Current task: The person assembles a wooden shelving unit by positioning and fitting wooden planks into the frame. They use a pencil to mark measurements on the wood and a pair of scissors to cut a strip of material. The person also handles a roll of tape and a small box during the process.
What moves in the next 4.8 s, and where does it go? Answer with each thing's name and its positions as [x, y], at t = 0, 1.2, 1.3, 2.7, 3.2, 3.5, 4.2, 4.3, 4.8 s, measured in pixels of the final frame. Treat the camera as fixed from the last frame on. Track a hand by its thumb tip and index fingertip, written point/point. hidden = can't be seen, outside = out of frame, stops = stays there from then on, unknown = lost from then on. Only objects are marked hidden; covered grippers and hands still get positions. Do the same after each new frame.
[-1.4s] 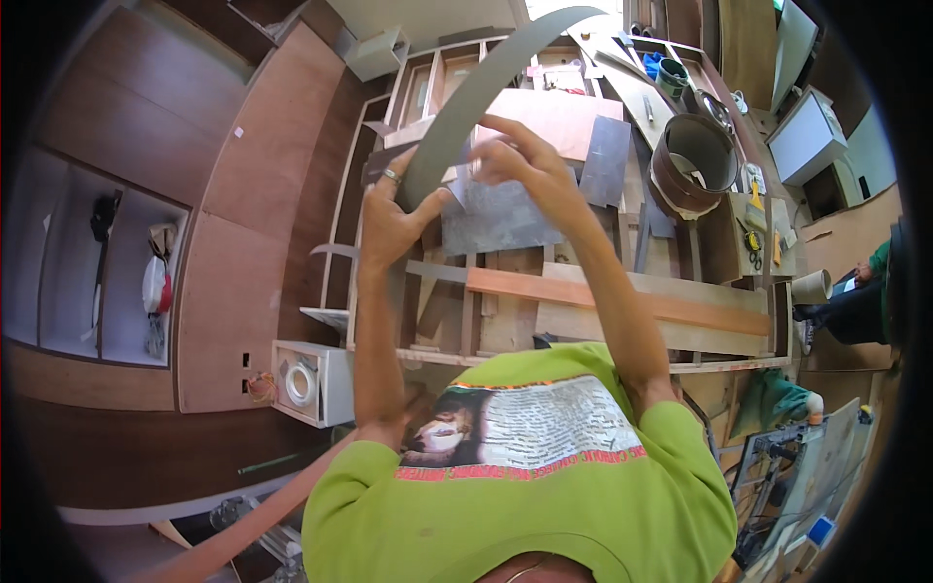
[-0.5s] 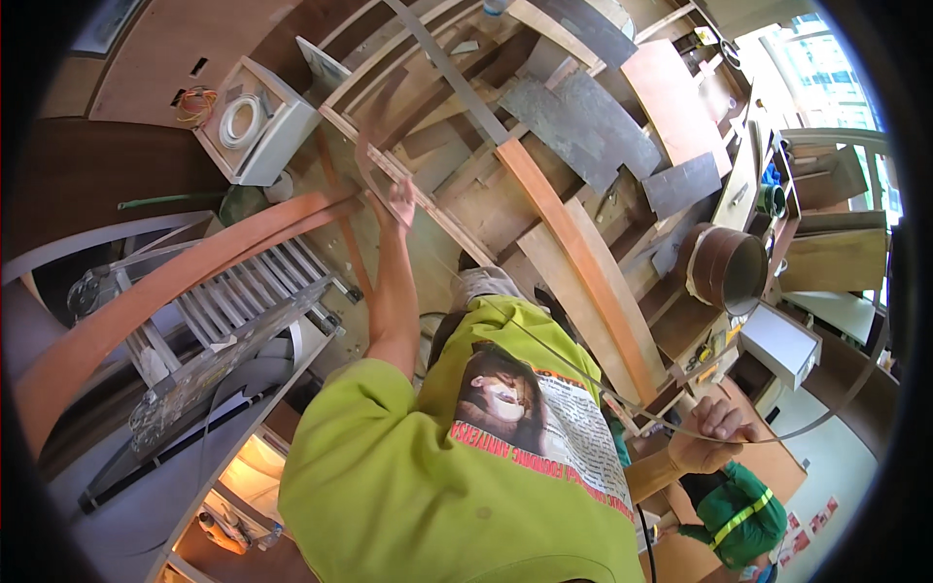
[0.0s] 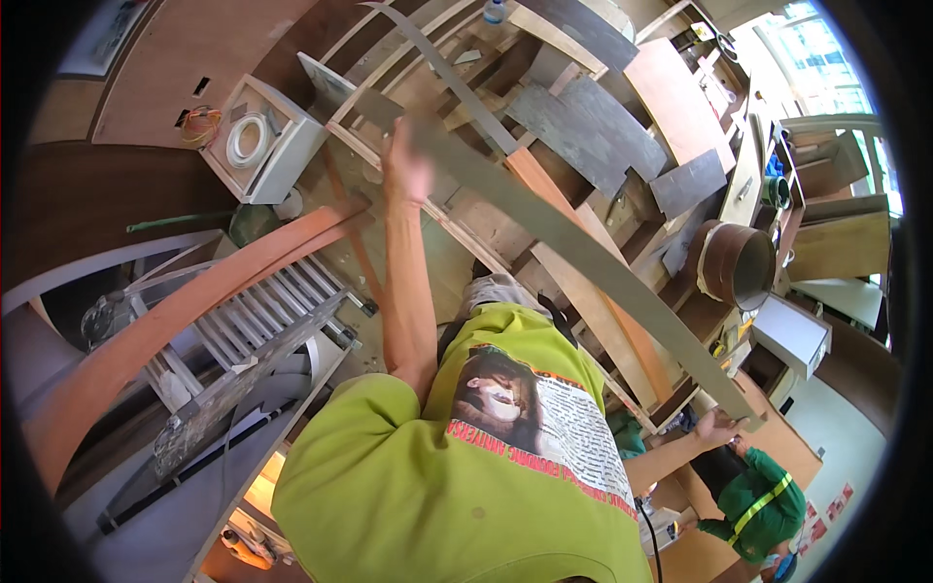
long grey laminate strip: [561, 236] [547, 300] [550, 300] [557, 279] [522, 245] [522, 245] [490, 212] stops
left hand: [400, 121]/[411, 119] [425, 183]/[426, 186] [428, 183]/[430, 187] [555, 273]/[550, 263] [440, 193]/[441, 186] [408, 201]/[408, 196] [429, 232]/[427, 227] [418, 247]/[415, 241] [377, 257]/[377, 254]
right hand: [747, 422]/[746, 411] [639, 374]/[635, 376] [638, 371]/[633, 374] [617, 318]/[623, 319] [539, 302]/[545, 298] [556, 266]/[557, 261] [539, 299]/[538, 293] [535, 303]/[533, 297] [554, 272]/[554, 267]

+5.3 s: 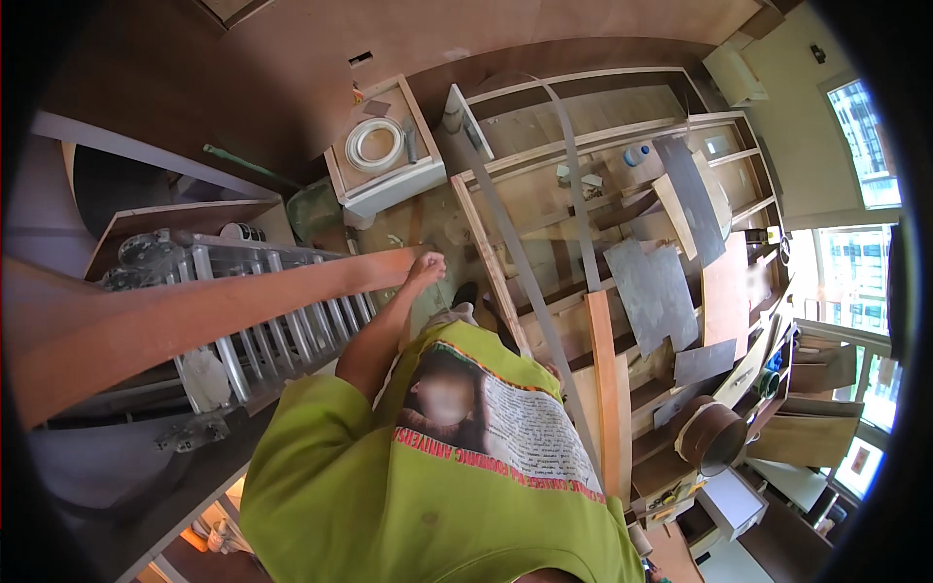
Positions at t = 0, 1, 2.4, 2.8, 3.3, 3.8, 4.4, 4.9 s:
small grey laminate piece: [376, 106] [376, 106] [468, 136] [504, 169] [531, 205] [558, 256] [592, 271] [743, 224]
left hand: [444, 261]/[442, 256] [387, 151]/[384, 149] [450, 103]/[455, 109] [502, 138]/[510, 142] [527, 178]/[534, 187] [567, 236]/[563, 241] [610, 238]/[597, 250] [606, 32]/[602, 40]
right hand: [543, 368]/[545, 364] [539, 353]/[540, 349] [490, 117]/[491, 117] [539, 151]/[526, 155] [574, 217]/[562, 210] [588, 274]/[582, 270] [611, 293]/[603, 284] [742, 245]/[738, 236]

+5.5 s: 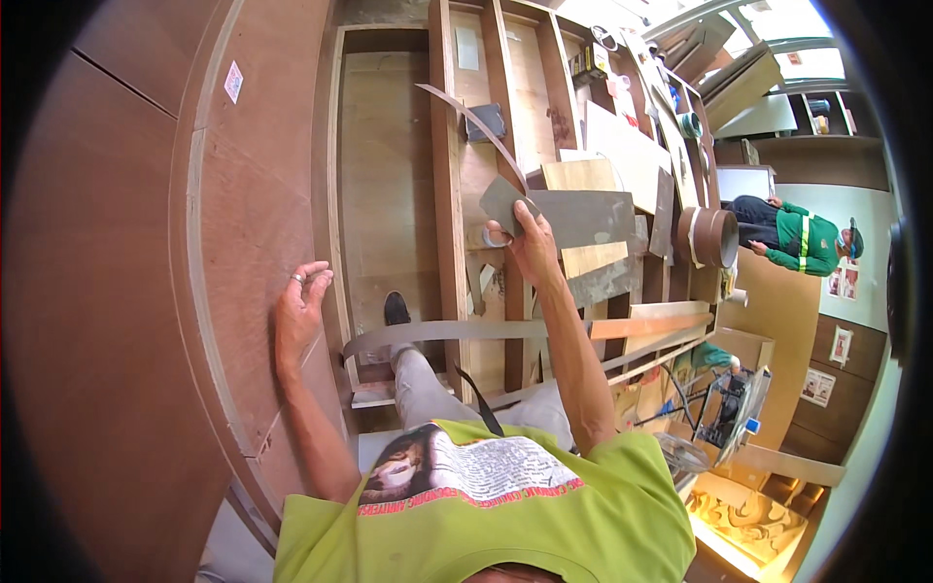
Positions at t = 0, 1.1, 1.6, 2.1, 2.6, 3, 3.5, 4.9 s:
small grey laminate piece: [506, 204] [371, 169] [378, 73] [387, 65] [445, 58] [510, 56] [524, 67] hidden
left hand: [322, 275]/[323, 266] [350, 166]/[358, 166] [359, 69]/[347, 74] [380, 73]/[378, 81] [437, 70]/[433, 78] [495, 63]/[489, 71] [448, 30]/[442, 34] [596, 67]/[596, 68]
right hand: [521, 204]/[506, 201] [381, 155]/[373, 167] [388, 64]/[377, 78] [400, 54]/[393, 63] [458, 46]/[445, 50] [518, 43]/[508, 41] [525, 63]/[526, 67] [351, 75]/[338, 85]

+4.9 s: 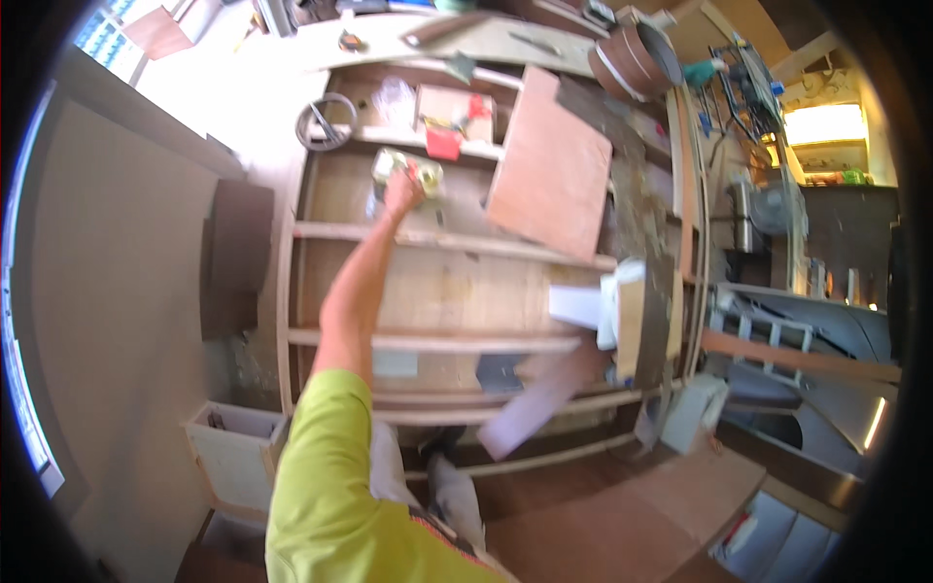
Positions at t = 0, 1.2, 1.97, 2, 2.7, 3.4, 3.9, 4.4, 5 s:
rectangular tin can: [407, 178] [404, 178] [405, 178] [407, 178] [390, 190] [379, 240] [363, 381] [454, 481] [591, 486]
left hand: [419, 181]/[412, 173] [401, 171]/[398, 165] [401, 176]/[401, 169] [403, 176]/[402, 169] [386, 178]/[380, 185] [365, 240]/[365, 247] [354, 380]/[355, 388] [442, 494]/[442, 491] [589, 497]/[586, 494]
right hand: [493, 512]/[489, 510] [452, 433]/[450, 433] [424, 450]/[424, 452] [425, 449]/[425, 451] [451, 474]/[442, 474] [482, 526]/[479, 521] [513, 495]/[511, 490] [583, 452]/[581, 448] [567, 481]/[566, 475]

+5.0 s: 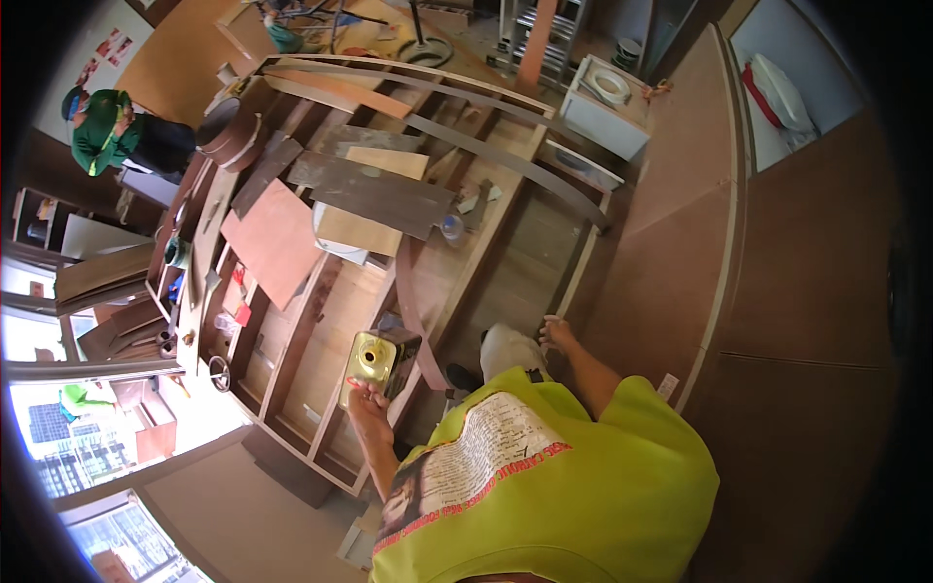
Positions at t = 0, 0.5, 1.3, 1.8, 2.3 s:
curved grey laminate strip: [513, 163] [513, 163] [513, 163] [513, 163] [519, 115]
rectangular tin can: [376, 369] [423, 300] [496, 178] [474, 162] [486, 146]
left hand: [360, 385]/[362, 384] [409, 307]/[412, 309] [480, 185]/[484, 189] [475, 167]/[478, 170] [481, 151]/[484, 154]
right hand: [551, 323]/[547, 319] [572, 279]/[569, 276] [581, 219]/[578, 214] [574, 203]/[575, 204] [538, 89]/[535, 94]

